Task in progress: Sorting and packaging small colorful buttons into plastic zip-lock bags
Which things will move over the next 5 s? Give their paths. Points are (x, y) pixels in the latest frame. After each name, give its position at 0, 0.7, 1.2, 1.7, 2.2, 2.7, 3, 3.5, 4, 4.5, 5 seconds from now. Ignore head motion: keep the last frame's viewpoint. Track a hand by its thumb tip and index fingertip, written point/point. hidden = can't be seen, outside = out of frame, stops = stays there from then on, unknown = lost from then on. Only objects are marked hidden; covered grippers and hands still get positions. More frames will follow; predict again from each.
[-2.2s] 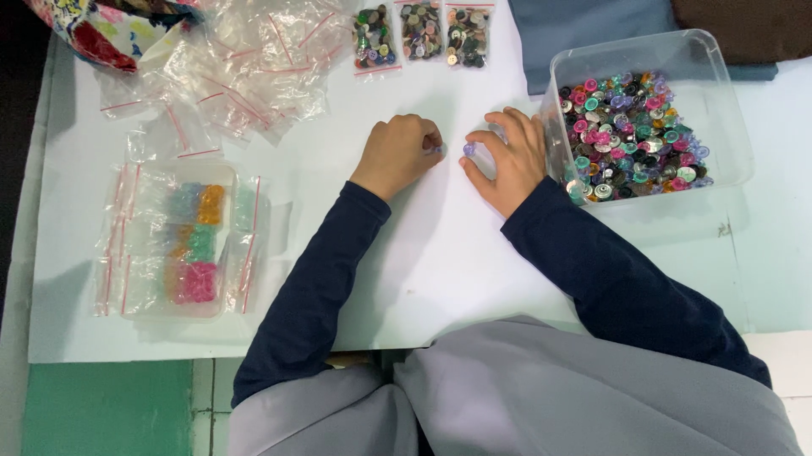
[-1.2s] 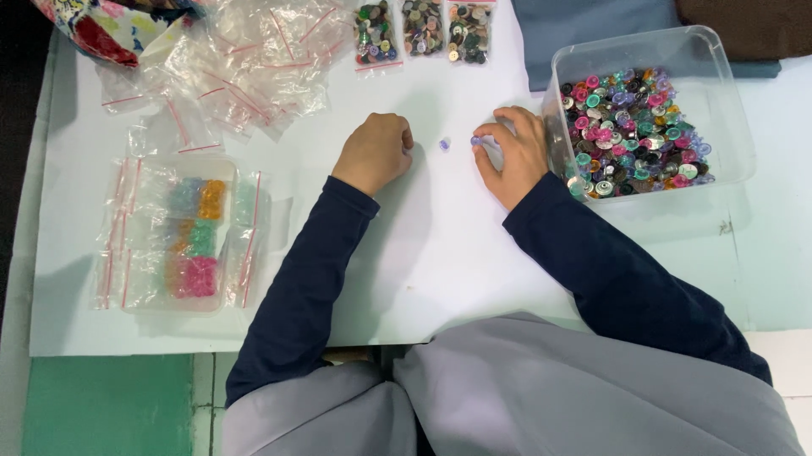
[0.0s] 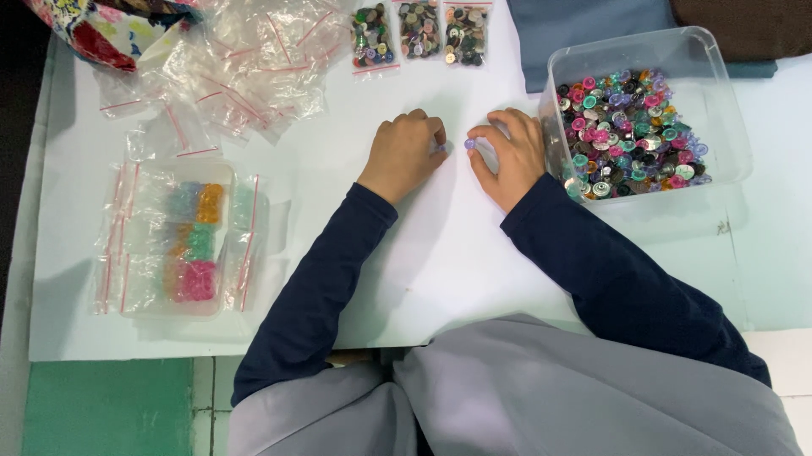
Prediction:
left hand: (439, 153)/(438, 143) (559, 119)/(559, 80) (598, 189)/(617, 88) (575, 134)/(589, 120) (598, 127)/(615, 91) (567, 121)/(606, 70) (565, 128)/(600, 72) (571, 125)/(617, 74) (597, 112)/(622, 88) (621, 116)/(632, 101) (614, 103)/(634, 82)
right hand: (474, 150)/(474, 137) (573, 105)/(572, 67) (600, 160)/(614, 75) (603, 150)/(600, 120) (579, 152)/(596, 112) (623, 123)/(597, 106) (618, 117)/(604, 127) (607, 126)/(600, 142) (625, 108)/(609, 83) (633, 102)/(615, 64) (622, 115)/(616, 65)

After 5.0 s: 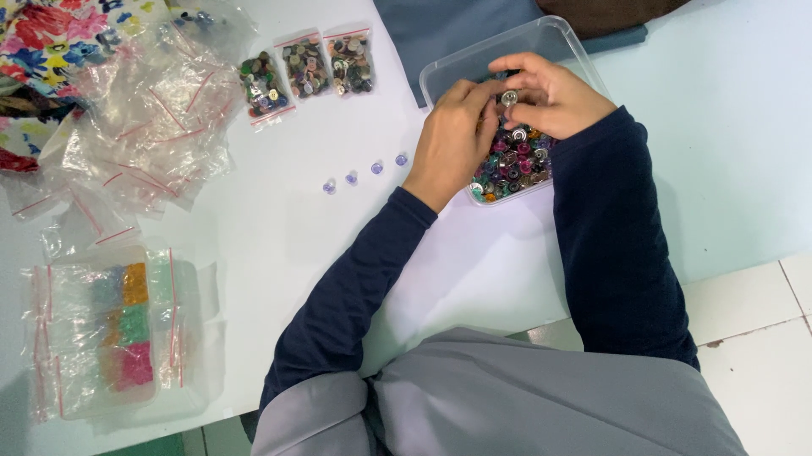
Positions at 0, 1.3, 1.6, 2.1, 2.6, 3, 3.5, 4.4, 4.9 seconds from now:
translucent purple button: hidden (406, 97) (391, 140) (374, 192) (380, 189) hidden hidden hidden (386, 170)
translucent purple button: hidden (483, 93) (408, 166) (400, 193) (398, 189) (409, 178) (407, 173) stops
left hand: (492, 105)/(505, 83) (413, 106)/(407, 92) (374, 172)/(366, 158) (375, 199)/(371, 173) (379, 194)/(369, 154) (379, 192)/(371, 164) (376, 190)/(368, 152) (379, 181)/(379, 162) (382, 185)/(378, 162)
right hand: (507, 113)/(488, 68) (478, 100)/(488, 86) (407, 172)/(409, 158) (395, 195)/(404, 178) (410, 194)/(392, 152) (407, 181)/(407, 174) (399, 179)/(394, 153) (401, 179)/(393, 160) (401, 174)/(391, 159)

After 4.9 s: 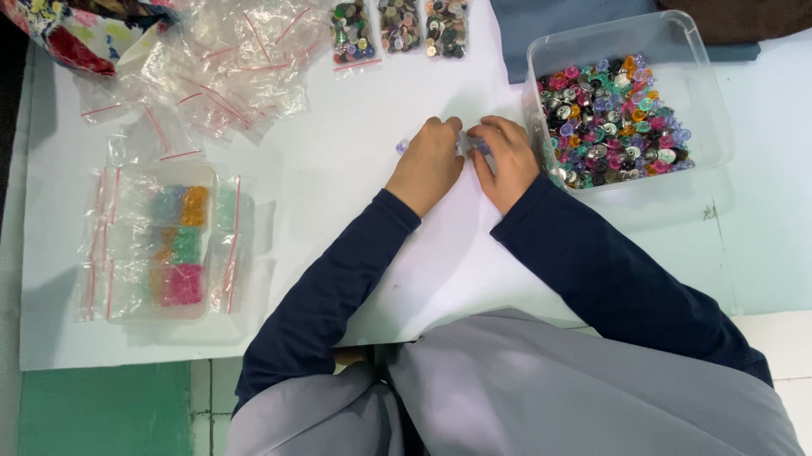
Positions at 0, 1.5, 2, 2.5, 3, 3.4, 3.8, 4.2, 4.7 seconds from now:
translucent purple button: hidden hidden hidden hidden hidden hidden hidden (581, 103) (573, 62)
translucent purple button: hidden hidden hidden hidden hidden hidden hidden (623, 65) (607, 72)
left hand: (453, 158)/(454, 133) (547, 129)/(548, 119) (564, 110)/(559, 109) (574, 108)/(584, 87) (581, 95)/(589, 93) (561, 130)/(577, 91) (541, 121)/(550, 124) (573, 102)/(582, 101) (563, 77)/(562, 62)
right hand: (475, 150)/(471, 133) (560, 160)/(578, 111) (575, 142)/(575, 91) (643, 91)/(598, 57) (622, 84)/(594, 60) (622, 71)/(611, 58) (617, 70)/(607, 72) (631, 67)/(616, 60) (609, 78)/(602, 52)

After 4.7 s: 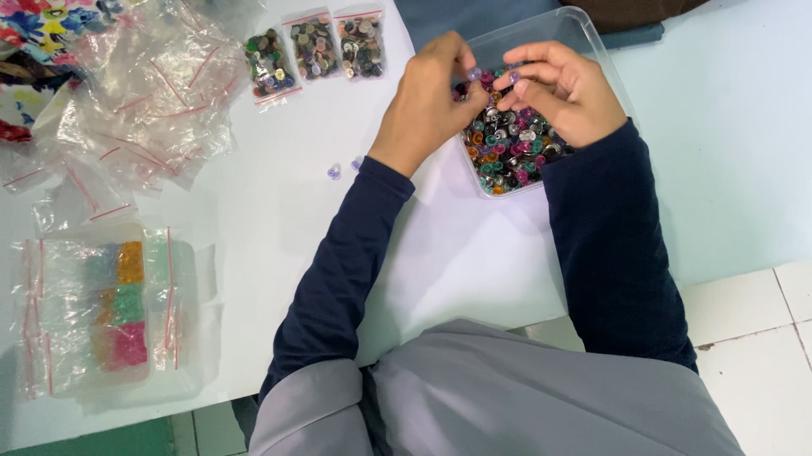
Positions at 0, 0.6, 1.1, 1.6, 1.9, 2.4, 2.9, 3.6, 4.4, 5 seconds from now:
translucent purple button: (475, 75) (385, 150) (333, 193) (336, 192) (339, 184) stops
translucent purple button: (514, 77) (401, 174) (379, 179) (364, 183) (360, 179) stops
left hand: (473, 88)/(467, 74) (354, 153)/(352, 149) (329, 196)/(330, 185) (338, 199)/(329, 166) (339, 192)/(337, 170) (337, 190)/(336, 171) (332, 182)/(325, 146) (502, 175)/(498, 108) (485, 111)/(487, 111) (482, 96)/(506, 71)
right hand: (517, 83)/(506, 59) (398, 176)/(388, 166) (372, 189)/(361, 186) (369, 185)/(345, 168) (365, 182)/(351, 172) (364, 182)/(350, 166) (372, 175)/(348, 162) (490, 184)/(479, 105) (507, 123)/(509, 96) (526, 88)/(520, 77)

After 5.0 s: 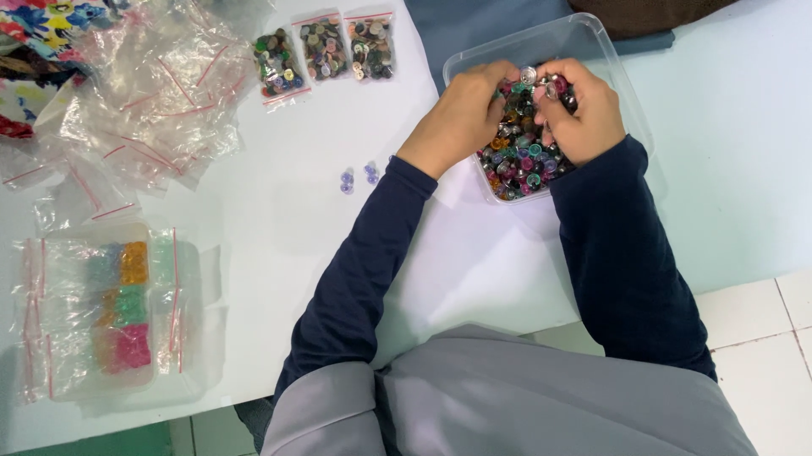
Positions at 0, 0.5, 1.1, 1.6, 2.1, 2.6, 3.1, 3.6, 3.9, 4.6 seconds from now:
translucent purple button: hidden hidden hidden hidden (460, 95) (369, 155) (304, 197) hidden hidden hidden
translucent purple button: hidden hidden hidden hidden (515, 107) (253, 229) (233, 230) (169, 254) stops
left hand: (493, 100)/(519, 75) (490, 151)/(509, 107) (494, 154)/(497, 145) (502, 121)/(511, 115) (460, 107)/(470, 89) (312, 187)/(307, 179) (308, 203)/(297, 186) (284, 216)/(274, 189) (274, 216)/(238, 183) (257, 206)/(258, 191)
right hand: (538, 92)/(532, 82) (552, 103)/(536, 73) (533, 170)/(518, 146) (534, 124)/(523, 110) (522, 101)/(524, 84) (341, 179)/(330, 169) (322, 192)/(307, 178) (294, 175)/(279, 172) (244, 174)/(228, 143) (265, 190)/(263, 186)

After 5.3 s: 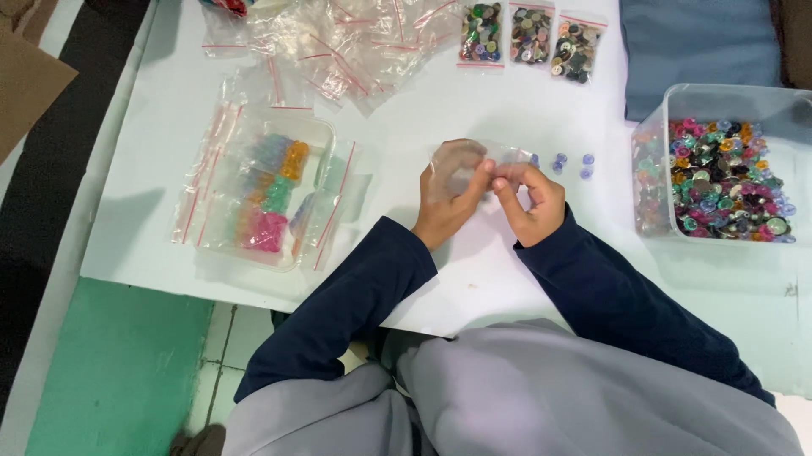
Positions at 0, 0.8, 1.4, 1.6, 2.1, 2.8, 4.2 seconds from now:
small clear zip-lock bag: (477, 172) (477, 200) (480, 192) (476, 196) (480, 195) (508, 221) (448, 148)
left hand: (490, 165)/(481, 170) (499, 161)/(528, 190) (492, 156)/(524, 169) (497, 162)/(526, 170) (500, 166)/(523, 170) (487, 171)/(520, 178) (429, 105)/(468, 107)
right hand: (495, 179)/(494, 175) (517, 184)/(518, 200) (511, 179)/(513, 165) (508, 174)/(510, 162) (519, 178)/(515, 177) (528, 187)/(516, 188) (477, 191)/(469, 191)

